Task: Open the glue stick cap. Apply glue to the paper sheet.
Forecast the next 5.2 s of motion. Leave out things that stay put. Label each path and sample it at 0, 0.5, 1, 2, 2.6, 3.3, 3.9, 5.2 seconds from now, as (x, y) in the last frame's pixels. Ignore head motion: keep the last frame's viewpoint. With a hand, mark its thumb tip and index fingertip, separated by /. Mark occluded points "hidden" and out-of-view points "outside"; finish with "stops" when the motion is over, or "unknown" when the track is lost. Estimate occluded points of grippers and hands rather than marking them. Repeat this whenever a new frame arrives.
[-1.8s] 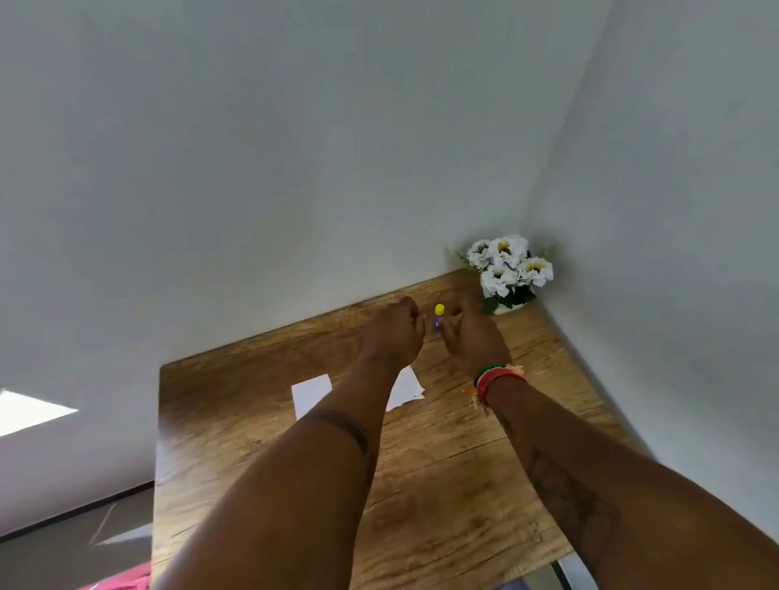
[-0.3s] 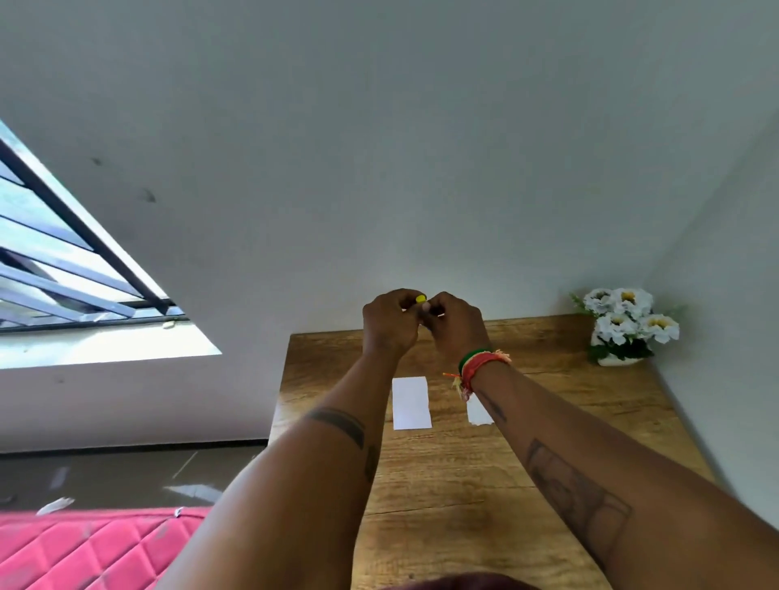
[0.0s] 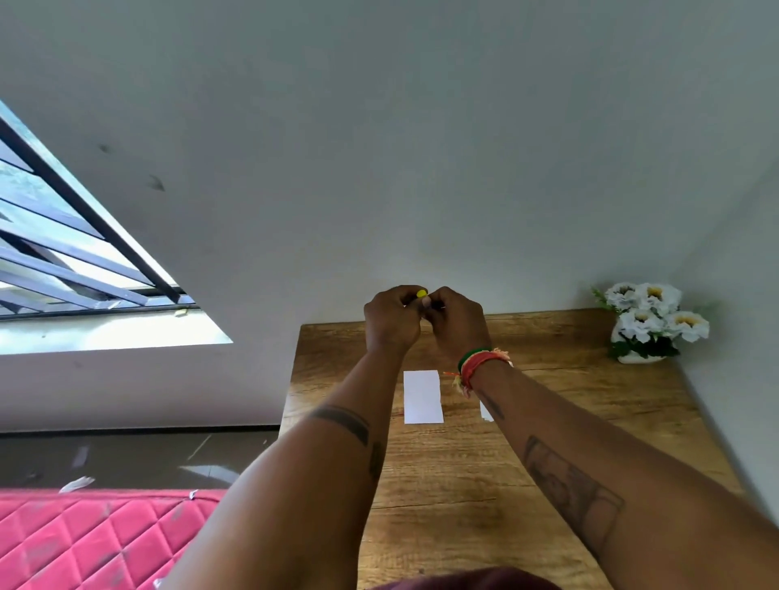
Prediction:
blue glue stick: (427, 303) (420, 300) (443, 316) (411, 321) (394, 329) (436, 291) (458, 271) (452, 257)
yellow glue stick cap: (422, 293) (411, 292) hidden hidden hidden (367, 357) stops
left hand: (424, 298)/(423, 291) (415, 295)/(414, 294) (441, 304)/(434, 310) (372, 338)/(374, 329) (374, 362)/(370, 345) (446, 295)/(433, 295) (470, 275)/(458, 280) (463, 260)/(452, 265)
right hand: (430, 307)/(428, 306) (426, 307)/(418, 302) (433, 316)/(436, 313) (406, 328)/(405, 314) (389, 335)/(392, 322) (438, 313)/(447, 302) (461, 294)/(452, 293) (464, 281)/(459, 284)

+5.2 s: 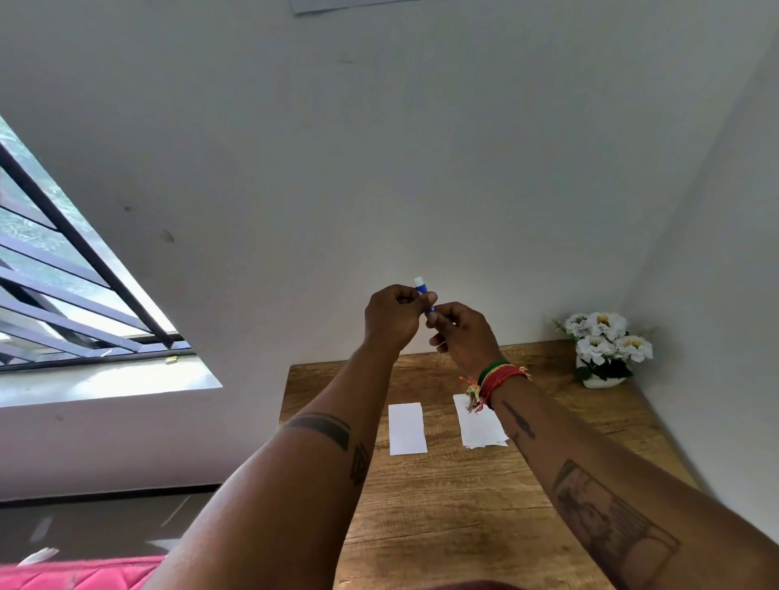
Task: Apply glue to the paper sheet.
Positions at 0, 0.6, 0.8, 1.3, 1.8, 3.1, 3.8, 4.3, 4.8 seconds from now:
blue glue stick: (424, 292) (424, 295) (424, 299) (422, 298) (419, 299) (426, 400) (403, 403) (421, 402) (427, 423)
left hand: (433, 294)/(424, 299) (432, 296)/(424, 302) (434, 297)/(423, 303) (430, 298)/(420, 303) (429, 300)/(419, 307) (394, 428)/(392, 406) (398, 437)/(390, 401) stops
right hand: (435, 312)/(431, 315) (433, 315)/(428, 317) (424, 319)/(435, 316) (425, 318)/(431, 312) (430, 319)/(426, 318) (431, 404)/(425, 396) (406, 406)/(403, 399) (423, 404)/(421, 401) (426, 425)/(424, 418)

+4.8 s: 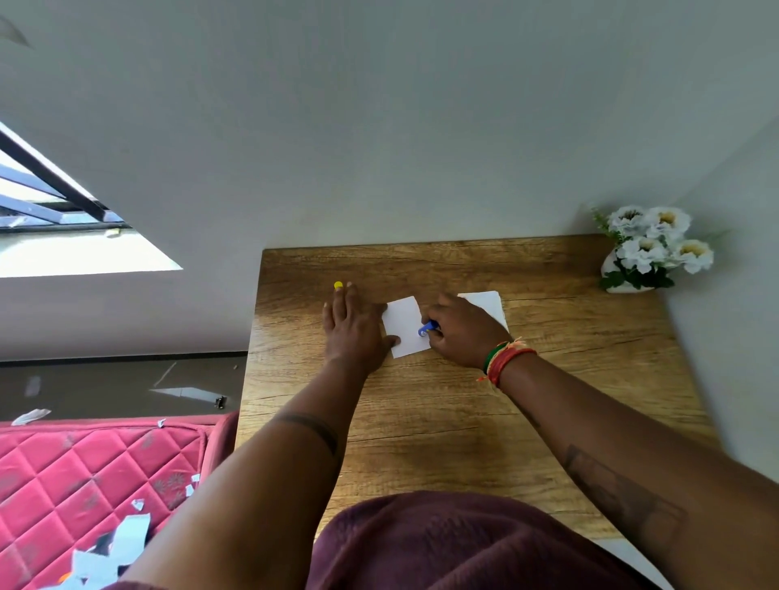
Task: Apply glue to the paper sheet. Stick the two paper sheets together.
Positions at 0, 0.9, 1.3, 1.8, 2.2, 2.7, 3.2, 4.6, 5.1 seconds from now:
blue glue stick: (428, 327) (400, 319) (399, 330) (402, 313) (417, 304) (435, 291) (422, 271) (339, 309) (340, 308)
left hand: (397, 336)/(381, 300) (378, 329)/(381, 303) (367, 328)/(382, 302) (377, 328)/(382, 303) (377, 331)/(389, 306) (396, 321)/(401, 307) (416, 282)/(415, 275) (344, 312)/(333, 305) (377, 330)/(373, 331)
right hand: (427, 330)/(425, 322) (401, 319)/(396, 310) (399, 333)/(393, 325) (402, 314)/(399, 306) (416, 305)/(413, 307) (449, 293)/(443, 291) (436, 283)/(429, 281) (389, 306)/(379, 304) (436, 306)/(424, 303)

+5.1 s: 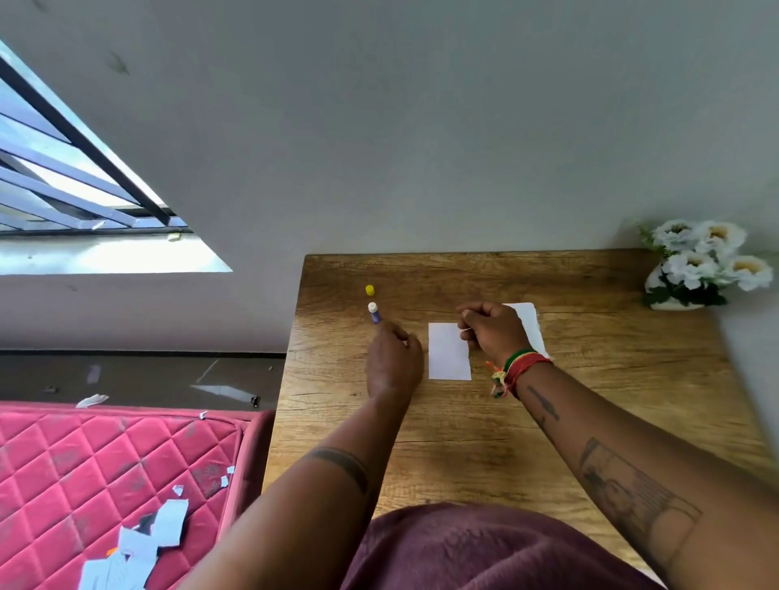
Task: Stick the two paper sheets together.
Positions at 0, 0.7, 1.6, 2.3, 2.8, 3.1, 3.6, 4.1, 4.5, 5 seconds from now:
white paper sheet with torn edge: (527, 327) (531, 324) (455, 349) stops
left hand: (409, 335)/(406, 336) (498, 327)/(495, 322) (425, 339)/(424, 337) (428, 345)/(423, 341) (439, 363)/(437, 327) (437, 363)/(437, 326) (435, 392)/(443, 347) (432, 403)/(441, 352) (440, 372)/(441, 352) (444, 375)/(447, 336)
right hand: (469, 314)/(458, 311) (535, 325)/(535, 336) (467, 340)/(468, 338) (467, 345)/(474, 339) (451, 362)/(455, 324) (453, 367)/(457, 323) (460, 365)/(461, 324) (455, 367)/(470, 320) (460, 366)/(465, 323) (460, 368)/(458, 334)

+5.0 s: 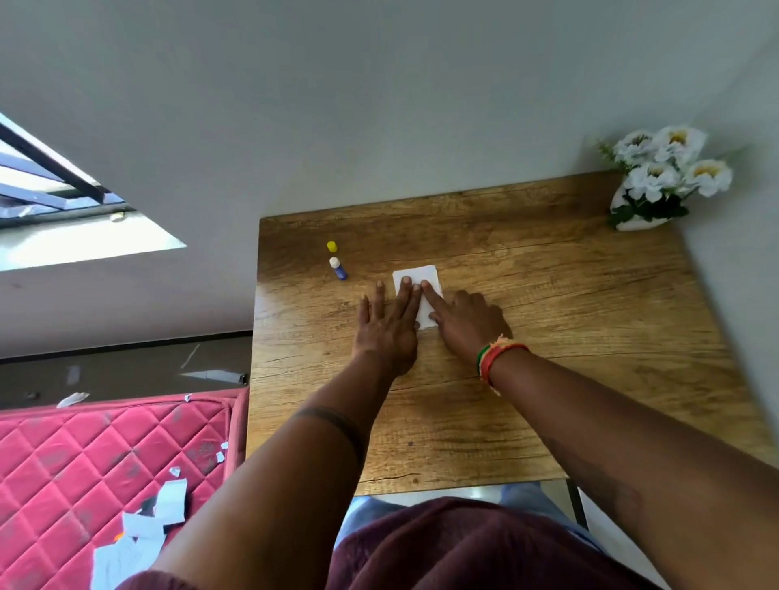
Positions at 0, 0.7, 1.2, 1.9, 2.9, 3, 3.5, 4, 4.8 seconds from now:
left hand: (415, 322)/(415, 283) (422, 349)/(408, 306) (424, 337)/(409, 306) (413, 316)/(412, 287) (408, 315)/(400, 272) stops
right hand: (432, 314)/(426, 280) (444, 323)/(426, 288) (439, 319)/(424, 292) (438, 295)/(429, 268) (428, 297)/(425, 257) (430, 298)/(424, 257) (437, 300)/(426, 270) (432, 311)/(415, 280) (433, 314)/(420, 292)

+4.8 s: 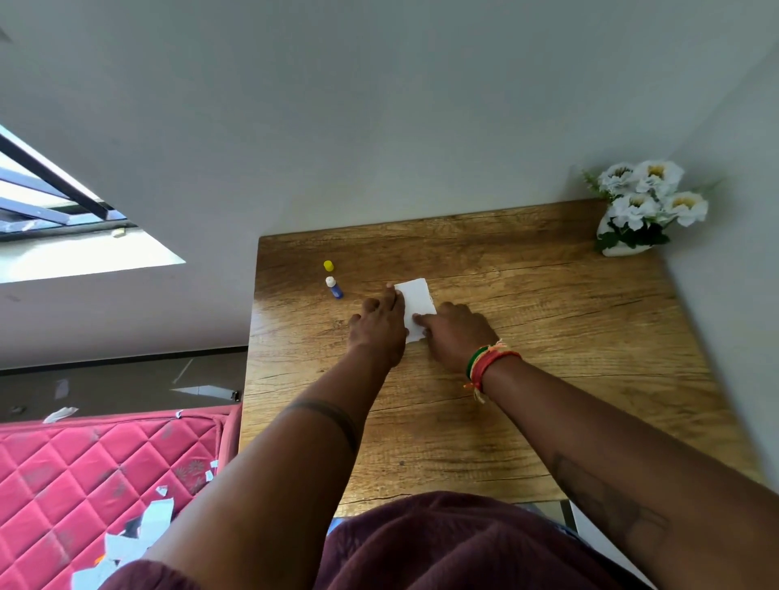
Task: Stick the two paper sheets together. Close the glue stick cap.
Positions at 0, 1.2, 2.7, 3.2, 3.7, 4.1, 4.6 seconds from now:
blue glue stick: (333, 287) (333, 287) (353, 254) (372, 245) (379, 252) (369, 253) (363, 251)
left hand: (400, 335)/(394, 289) (345, 310)/(345, 318) (363, 258)/(356, 256) (381, 250)/(373, 250) (390, 257)/(384, 262) (378, 260)/(373, 274) (375, 258)/(370, 266)
right hand: (425, 333)/(414, 311) (363, 281)/(364, 282) (361, 275)/(351, 273) (382, 271)/(370, 271) (387, 280)/(377, 280) (380, 279)/(368, 282) (372, 277)/(364, 275)

